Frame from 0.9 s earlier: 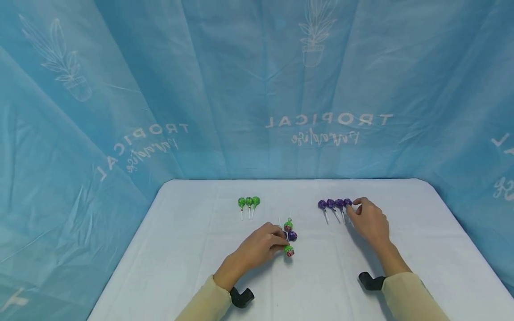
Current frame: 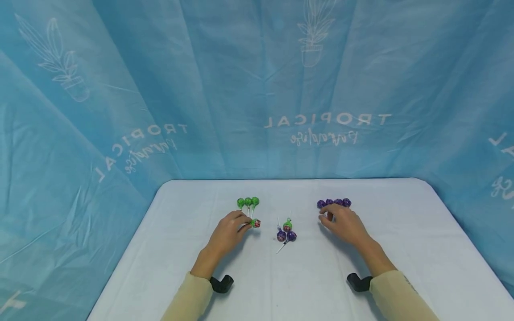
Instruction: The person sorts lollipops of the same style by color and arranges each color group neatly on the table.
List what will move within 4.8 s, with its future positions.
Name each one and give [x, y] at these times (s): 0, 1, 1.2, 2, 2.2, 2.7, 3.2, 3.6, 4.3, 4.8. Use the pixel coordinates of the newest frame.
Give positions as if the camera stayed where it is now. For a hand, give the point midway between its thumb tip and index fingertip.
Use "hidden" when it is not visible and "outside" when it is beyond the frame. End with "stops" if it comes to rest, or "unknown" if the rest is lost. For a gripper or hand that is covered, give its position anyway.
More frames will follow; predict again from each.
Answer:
green lollipop: [255, 223] [228, 208] [227, 206] [227, 206] [227, 206] [228, 205] [229, 205] [230, 204] stops
left hand: [253, 226] [225, 213] [224, 211] [224, 212] [227, 213] [229, 213] stops
right hand: [322, 218] [302, 229] [300, 233] [292, 244] [293, 243] [294, 242] [296, 243] stops

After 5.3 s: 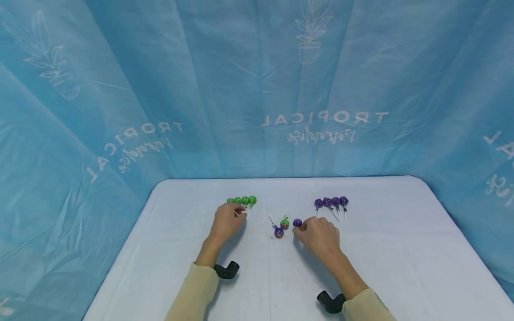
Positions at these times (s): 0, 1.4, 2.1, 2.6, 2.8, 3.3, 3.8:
purple lollipop: [297, 223] [324, 212] [345, 202] [353, 202] stops
left hand: [246, 213] [276, 218] [285, 222] stops
right hand: [302, 236] [328, 221] [349, 212] [356, 213] stops

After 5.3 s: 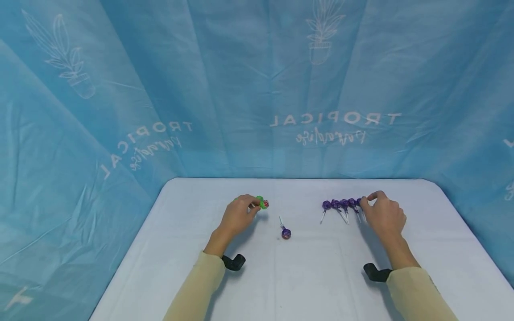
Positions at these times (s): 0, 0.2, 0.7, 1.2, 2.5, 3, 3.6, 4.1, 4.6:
green lollipop: [264, 204] [257, 204] [244, 201] [228, 201] stops
left hand: [261, 208] [254, 208] [239, 204] [226, 207] [229, 210] stops
right hand: [370, 200] [362, 201] [326, 217] [311, 226] [287, 228] [287, 232] [290, 233] stops

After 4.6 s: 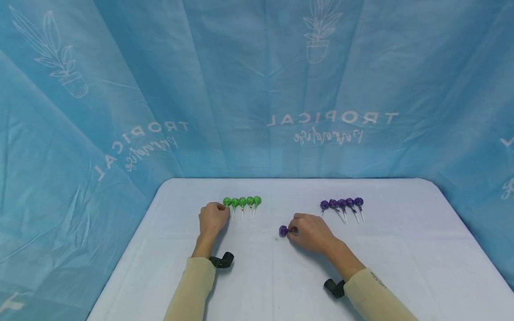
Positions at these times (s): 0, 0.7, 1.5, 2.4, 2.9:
purple lollipop: [284, 231] [298, 219] [336, 201] [372, 201] [369, 201]
right hand: [290, 234] [304, 225] [342, 207] [377, 209] [375, 210]

